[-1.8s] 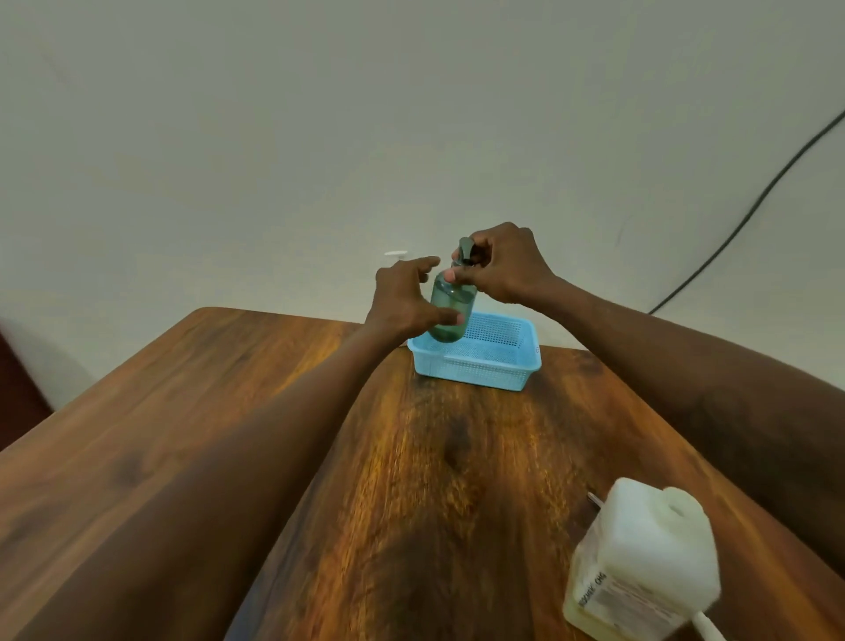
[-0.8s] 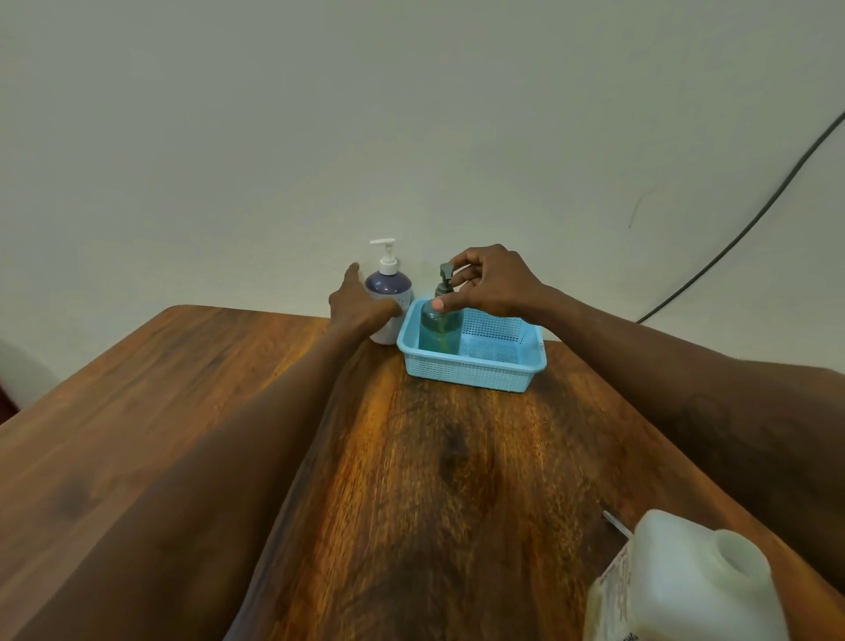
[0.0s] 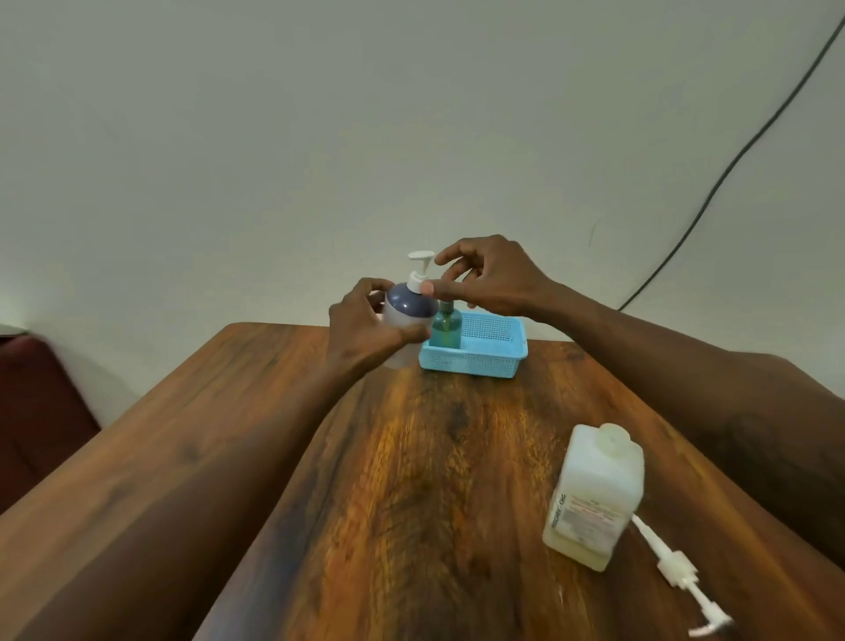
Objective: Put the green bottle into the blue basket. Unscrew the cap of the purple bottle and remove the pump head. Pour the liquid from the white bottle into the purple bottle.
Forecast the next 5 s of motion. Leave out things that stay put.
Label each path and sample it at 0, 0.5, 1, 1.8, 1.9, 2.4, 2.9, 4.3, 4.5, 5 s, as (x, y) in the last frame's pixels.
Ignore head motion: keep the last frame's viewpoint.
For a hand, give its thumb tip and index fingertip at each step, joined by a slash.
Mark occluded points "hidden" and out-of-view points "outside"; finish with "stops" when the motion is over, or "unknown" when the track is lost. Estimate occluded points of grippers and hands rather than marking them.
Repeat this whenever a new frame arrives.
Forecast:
purple bottle: (405, 324) (425, 502) (433, 583) (422, 608) (398, 582) (374, 534) (428, 535) (567, 531) stops
white pump head with short straight tube: (417, 278) (477, 445) (516, 607) (578, 609) (593, 598) (544, 603) outside (529, 615) stops
white rectangular bottle: (594, 496) (594, 496) (594, 496) (594, 496) (594, 496) (594, 496) (594, 496) (628, 420) (641, 416) (649, 406)
left hand: (431, 327)/(392, 289) (451, 495)/(443, 439) (469, 580)/(460, 483) (442, 617)/(450, 509) (417, 593)/(423, 497) (408, 540)/(368, 458) (456, 538)/(406, 451) (604, 535)/(570, 457) (606, 530)/(563, 442) (599, 527)/(555, 439)
right hand: (423, 286)/(437, 268) (438, 402)/(453, 398) (446, 456)/(480, 447) (531, 512)/(499, 478) (543, 506)/(505, 460) (510, 559)/(531, 535) (495, 579)/(529, 567) (608, 444)/(618, 393) (612, 441)/(644, 382) (625, 437)/(633, 371)

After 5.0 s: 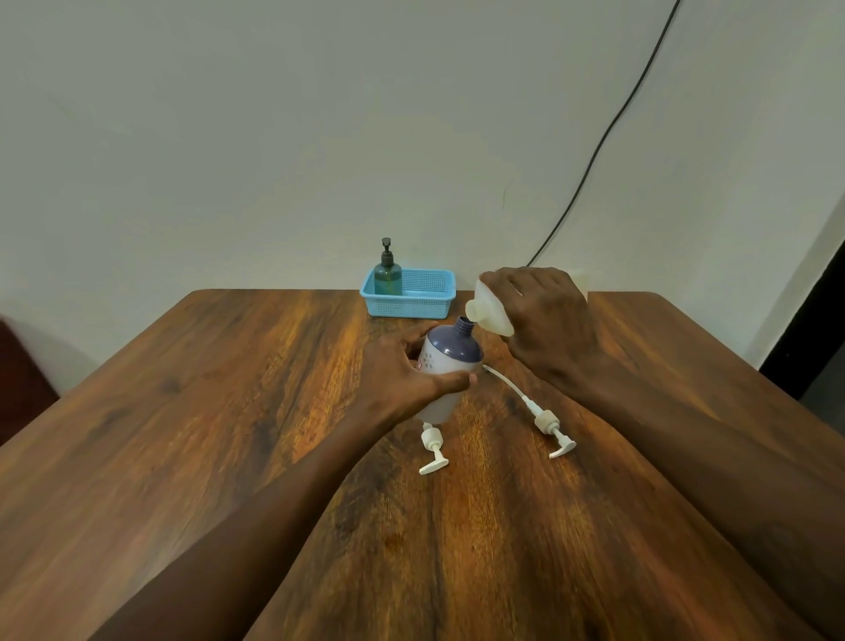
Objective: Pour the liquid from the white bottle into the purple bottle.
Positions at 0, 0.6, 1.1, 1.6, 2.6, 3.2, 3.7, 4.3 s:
white rectangular bottle: (518, 305) (521, 297) (517, 293) (517, 289) stops
left hand: (471, 372)/(445, 323) (468, 370)/(443, 324) (467, 373)/(445, 327) (464, 378)/(442, 330) (467, 383)/(446, 334) (465, 385)/(445, 336) stops
right hand: (502, 329)/(500, 277) (508, 326)/(493, 274) (507, 323)/(492, 272) (509, 320)/(492, 269) stops

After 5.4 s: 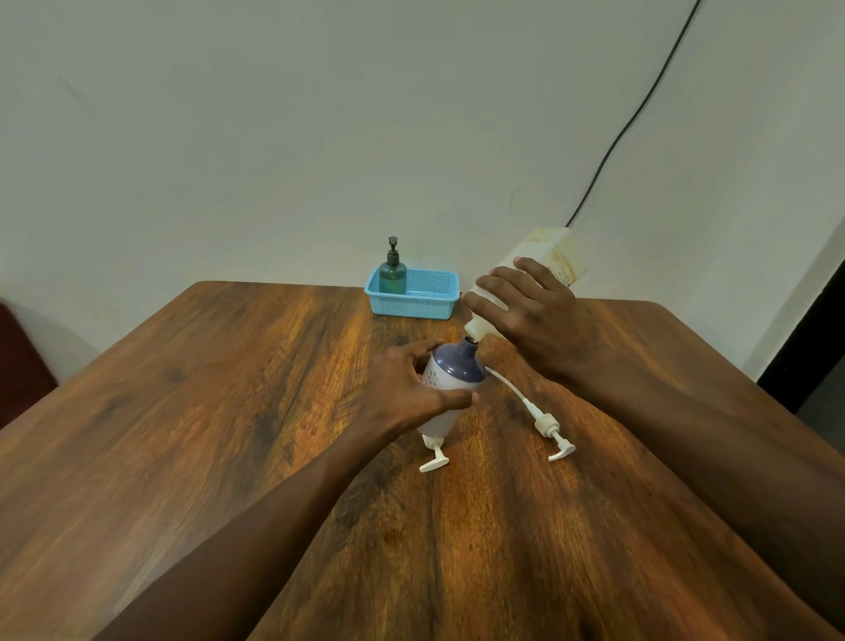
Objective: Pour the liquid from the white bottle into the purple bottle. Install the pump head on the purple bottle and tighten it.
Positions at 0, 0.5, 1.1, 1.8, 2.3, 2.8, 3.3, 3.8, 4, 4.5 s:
purple bottle: (450, 386) (433, 387) (391, 387) (335, 396) (329, 397) (347, 386) (358, 372) (373, 355) stops
white pump head with short straight tube: (434, 444) (434, 444) (434, 444) (395, 447) (377, 265) (357, 301) (358, 300) (372, 287) (379, 289) (389, 273)
white rectangular bottle: (524, 280) (489, 343) (484, 380) stops
left hand: (472, 391)/(456, 344) (456, 393)/(431, 341) (410, 393)/(384, 343) (359, 399)/(334, 350) (359, 399)/(332, 348) (375, 391)/(348, 333) (389, 367)/(358, 315) (401, 345)/(370, 300) (407, 349)/(378, 300) (410, 341)/(378, 291)
right hand: (510, 320)/(482, 290) (474, 363)/(487, 326) (458, 377)/(486, 305) (404, 434)/(386, 426) (386, 282)/(389, 250) (368, 313)/(363, 295) (359, 313)/(372, 302) (383, 300)/(380, 266) (371, 309)/(394, 285) (358, 285)/(395, 269)

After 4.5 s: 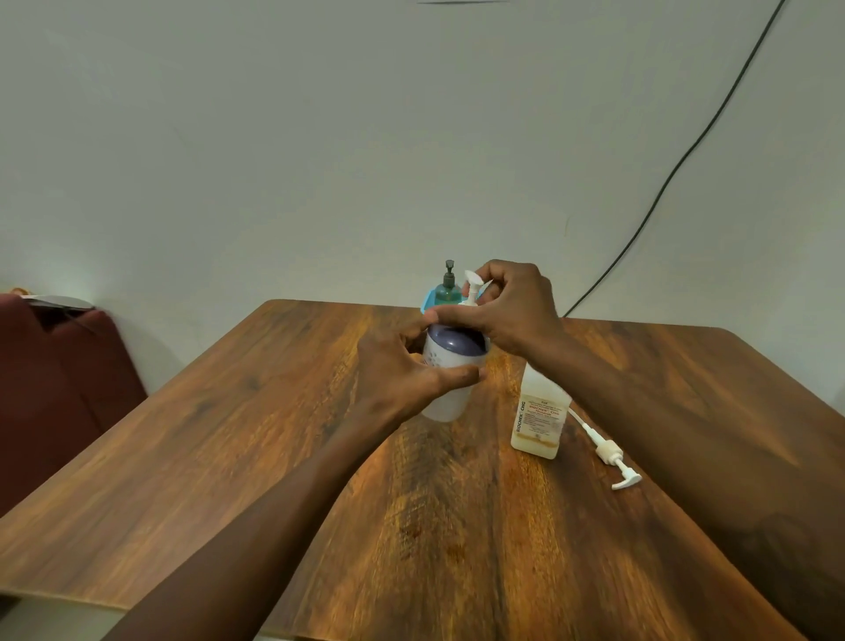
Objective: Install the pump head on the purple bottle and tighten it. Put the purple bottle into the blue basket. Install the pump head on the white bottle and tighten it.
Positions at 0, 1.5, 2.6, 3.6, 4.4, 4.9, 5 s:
purple bottle: (452, 370) (474, 295) (489, 287) (515, 297) stops
white pump head with short straight tube: (470, 297) (481, 251) (491, 269) (499, 277) stops
white rectangular bottle: (543, 410) (543, 410) (543, 410) (543, 410) (502, 391) (498, 394) (493, 396)
white pump head with long curved tube: (609, 452) (609, 452) (609, 452) (609, 452) (606, 298) (607, 255) (607, 254)
left hand: (480, 361)/(449, 313) (499, 296)/(466, 272) (505, 299)/(483, 286) (546, 385)/(527, 337) (532, 395)/(500, 344) (528, 394)/(496, 343) (525, 393)/(491, 346)
right hand: (432, 307)/(464, 292) (462, 248)/(492, 249) (484, 276)/(483, 260) (599, 409)/(585, 413) (611, 305)/(605, 289) (613, 258)/(605, 249) (614, 258)/(605, 249)

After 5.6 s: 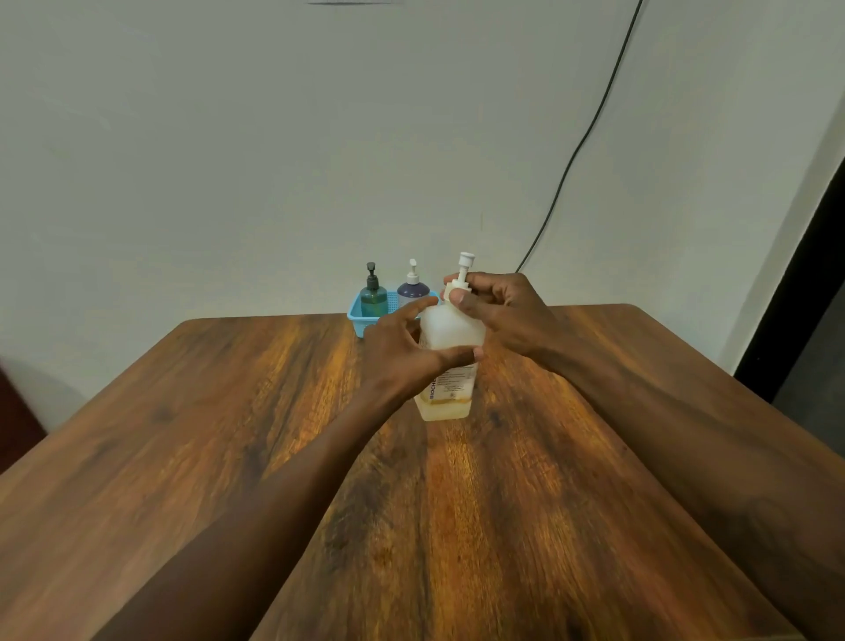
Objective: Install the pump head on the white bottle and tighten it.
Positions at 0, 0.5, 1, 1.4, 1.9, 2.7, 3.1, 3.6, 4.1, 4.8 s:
white rectangular bottle: (449, 362) (456, 372) (456, 361) (456, 354) (446, 351) (439, 344) (441, 349) (442, 355) (445, 362) (453, 350)
white pump head with long curved tube: (458, 289) (472, 297) (472, 284) (466, 278) (463, 273) (449, 265) (459, 268) (446, 279) (458, 283) (461, 283)
left hand: (479, 343)/(433, 294) (482, 354)/(453, 306) (487, 338)/(454, 299) (486, 328)/(449, 294) (482, 329)/(446, 290) (466, 319)/(432, 285) (475, 327)/(435, 296) (467, 329)/(433, 296) (468, 346)/(452, 303) (472, 333)/(448, 293)
right hand: (453, 292)/(445, 282) (469, 307)/(460, 291) (463, 299)/(467, 281) (436, 287)/(466, 281) (433, 281)/(465, 275) (430, 268)/(440, 245) (414, 278)/(445, 264) (442, 292)/(432, 259) (445, 269)/(442, 245) (435, 245)/(479, 263)

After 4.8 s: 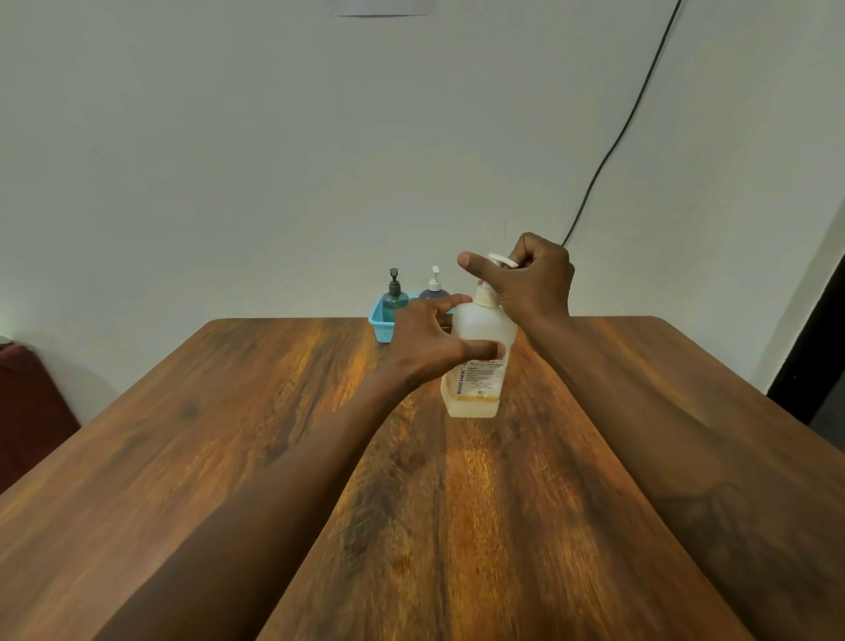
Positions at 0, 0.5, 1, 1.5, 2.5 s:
white rectangular bottle: (478, 358) (482, 355) (487, 352) (507, 295) (525, 286)
white pump head with long curved tube: (487, 292) (476, 285) (488, 292) (512, 255) (527, 259)
left hand: (499, 343)/(475, 301) (490, 326)/(476, 302) (500, 330)/(483, 299) (520, 280)/(506, 264) (526, 271)/(519, 264)
right hand: (464, 253)/(508, 272) (491, 239)/(485, 259) (495, 254)/(488, 256) (505, 258)/(514, 246) (521, 262)/(530, 254)

